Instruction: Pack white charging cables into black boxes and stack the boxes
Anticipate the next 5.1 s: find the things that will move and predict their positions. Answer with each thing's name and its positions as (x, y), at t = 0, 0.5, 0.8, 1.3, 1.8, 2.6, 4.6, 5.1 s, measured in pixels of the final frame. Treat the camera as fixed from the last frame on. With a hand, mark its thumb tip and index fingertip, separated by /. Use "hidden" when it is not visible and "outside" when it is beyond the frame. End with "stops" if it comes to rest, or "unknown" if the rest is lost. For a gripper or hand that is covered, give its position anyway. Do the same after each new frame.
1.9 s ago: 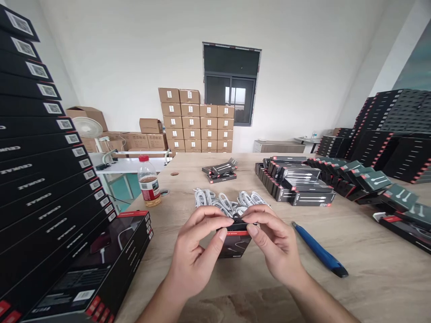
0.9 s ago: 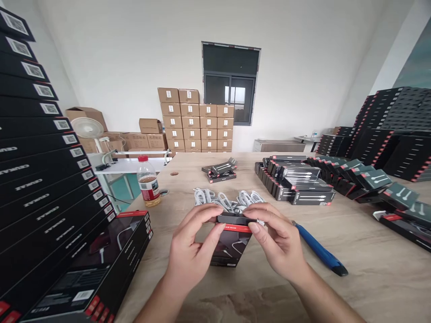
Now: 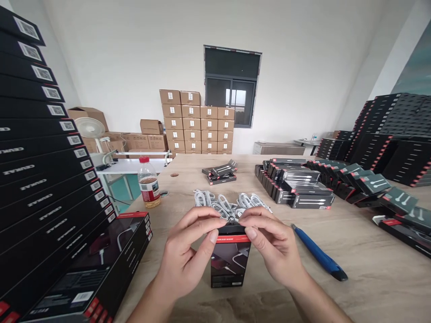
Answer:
black cable box with red stripe: (230, 257) (230, 260) (230, 260) (229, 261) (229, 261) (229, 259) (95, 253) (95, 253)
left hand: (212, 233)/(228, 225) (214, 237)/(229, 232) (213, 239)/(230, 234) (217, 241)/(228, 234) (215, 233)/(228, 234) (219, 242)/(228, 233) (227, 231)/(225, 226) (226, 245)/(225, 249)
right hand: (247, 230)/(240, 226) (248, 235)/(240, 233) (250, 235)/(241, 234) (250, 239)/(241, 236) (249, 234)/(242, 236) (249, 243)/(240, 235) (183, 226)/(177, 216) (233, 185)/(227, 178)

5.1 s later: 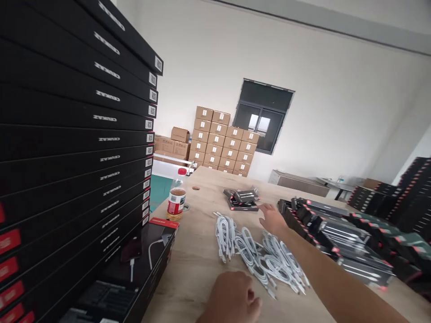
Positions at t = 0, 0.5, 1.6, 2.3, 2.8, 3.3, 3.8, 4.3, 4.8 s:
black cable box with red stripe: (244, 196) (244, 195) (241, 268) (243, 270) (228, 254) (225, 252) (228, 253) (228, 252) (231, 255)
blue utility knife: hidden hidden outside outside (291, 283) (278, 313) (277, 308) (275, 309) (316, 280)
clear plastic wrap: hidden hidden (244, 275) (245, 278) (230, 257) (230, 255) (232, 256) (233, 255) (236, 259)
left hand: (257, 299)/(254, 304) (262, 300)/(249, 307) (241, 250)/(258, 271) (234, 247)/(255, 263) (221, 240)/(239, 246) (219, 235)/(240, 243) stops
right hand: (264, 218)/(256, 207) (245, 201)/(239, 189) outside outside/(382, 320) (278, 288)/(273, 276) (263, 313)/(256, 293) (262, 309)/(255, 290) (261, 308)/(253, 289) (289, 273)/(284, 259)

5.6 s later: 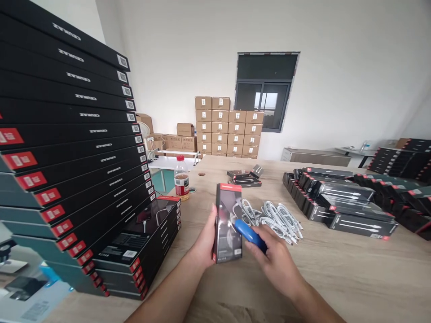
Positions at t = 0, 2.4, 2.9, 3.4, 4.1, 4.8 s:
black cable box with red stripe: (229, 223) (240, 262) (229, 218) (227, 212) (234, 217) (230, 214)
blue utility knife: (249, 234) (259, 233) (259, 223) (247, 248) (272, 231) (264, 241)
clear plastic wrap: (229, 223) (240, 262) (231, 221) (228, 215) (236, 221) (232, 220)
left hand: (218, 205)/(241, 217) (234, 218)/(249, 241) (224, 209)/(230, 208) (231, 229)/(232, 213) (237, 233)/(240, 213) (242, 226)/(237, 210)
right hand: (251, 238)/(248, 232) (259, 238)/(255, 223) (257, 230)/(256, 224) (242, 249)/(247, 254) (266, 220)/(271, 230) (256, 226)/(261, 240)

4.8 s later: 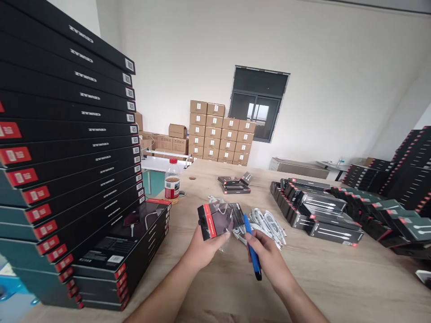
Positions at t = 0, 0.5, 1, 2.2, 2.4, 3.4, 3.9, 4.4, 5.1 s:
black cable box with red stripe: (221, 220) (245, 233) (237, 240) (231, 234) (231, 233) (226, 238) (233, 257) (238, 224) (229, 227)
blue utility knife: (253, 247) (269, 230) (268, 230) (245, 248) (244, 248) (305, 258) (307, 263) stops
clear plastic wrap: (223, 226) (250, 239) (239, 241) (231, 235) (231, 234) (228, 240) (235, 267) (239, 227) (235, 229)
left hand: (232, 232)/(228, 216) (244, 261)/(240, 218) (235, 226)/(248, 234) (227, 219)/(242, 233) (227, 219)/(243, 231) (223, 222)/(235, 230) (225, 225)/(248, 265) (239, 229)/(245, 235) (239, 229)/(238, 229)
right hand: (245, 232)/(249, 246) (268, 219)/(264, 222) (264, 222)/(262, 225) (238, 245)/(245, 254) (238, 244)/(245, 253) (298, 247)/(306, 251) (249, 242)/(246, 228) (262, 222)/(257, 220) (252, 233)/(255, 247)

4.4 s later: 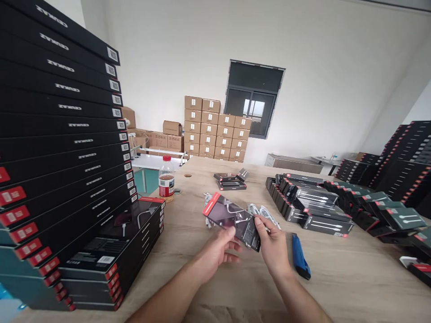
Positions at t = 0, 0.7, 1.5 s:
black cable box with red stripe: (232, 221) (224, 224) (223, 228)
left hand: (234, 225)/(239, 230) (234, 226)/(233, 225) (222, 228)/(227, 230)
right hand: (257, 218)/(252, 216) (247, 229)/(250, 242) (245, 225)/(252, 245)

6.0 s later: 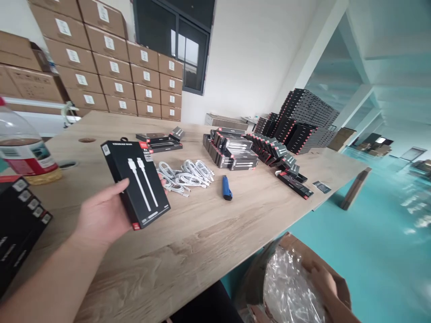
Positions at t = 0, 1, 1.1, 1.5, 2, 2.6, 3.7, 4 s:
black cable box with red stripe: (137, 183) (121, 207) (124, 204) (123, 204) (129, 204) (126, 205) (116, 207) (112, 214)
left hand: (136, 177)/(154, 172) (154, 209)/(164, 182) (155, 209)/(163, 185) (151, 211)/(165, 187) (158, 215)/(173, 189) (158, 215)/(169, 187) (150, 208)/(160, 186) (151, 203)/(158, 182)
right hand: (316, 265)/(319, 263) (153, 203)/(145, 196) (159, 198)/(149, 192) (161, 208)/(151, 199) (165, 206)/(159, 199) (163, 206)/(156, 201) (166, 196)/(162, 178) (167, 192)/(155, 192)

